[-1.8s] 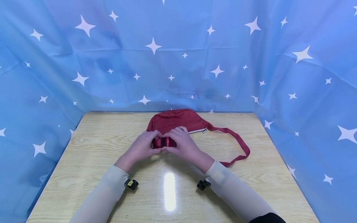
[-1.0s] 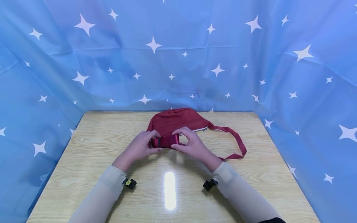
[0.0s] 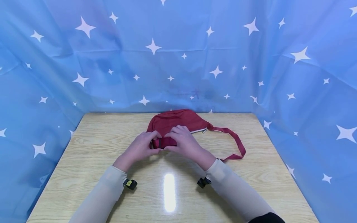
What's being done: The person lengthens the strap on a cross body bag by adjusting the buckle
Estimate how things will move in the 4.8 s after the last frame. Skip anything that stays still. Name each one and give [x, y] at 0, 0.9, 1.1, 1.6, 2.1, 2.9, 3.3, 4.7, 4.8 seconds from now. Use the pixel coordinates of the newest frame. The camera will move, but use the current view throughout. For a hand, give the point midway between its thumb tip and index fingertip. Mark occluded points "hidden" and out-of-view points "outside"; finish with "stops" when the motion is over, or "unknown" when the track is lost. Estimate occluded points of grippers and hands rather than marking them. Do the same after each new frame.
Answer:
right hand: [169, 144] [179, 143] [181, 144] [183, 144] [185, 144] [193, 149] [199, 149] [187, 147] [189, 146]

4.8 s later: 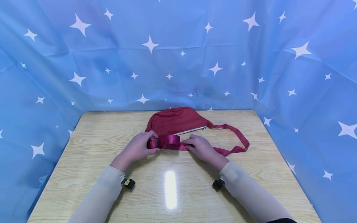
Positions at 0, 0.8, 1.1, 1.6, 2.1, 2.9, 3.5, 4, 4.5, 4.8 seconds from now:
right hand: [189, 145] [206, 144] [208, 144] [184, 144] [175, 145] [189, 144] [195, 145] [180, 142] [171, 142] [173, 142]

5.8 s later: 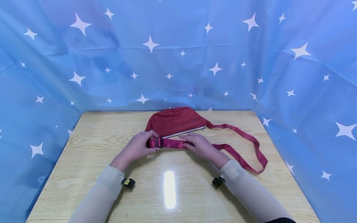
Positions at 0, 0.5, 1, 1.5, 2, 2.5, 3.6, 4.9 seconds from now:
left hand: [162, 144] [163, 145] [163, 145] [164, 146] [164, 144] [158, 145] [153, 143] [153, 145]
right hand: [185, 141] [172, 142] [168, 142] [169, 142] [163, 144] [165, 143] [172, 143] [170, 146]

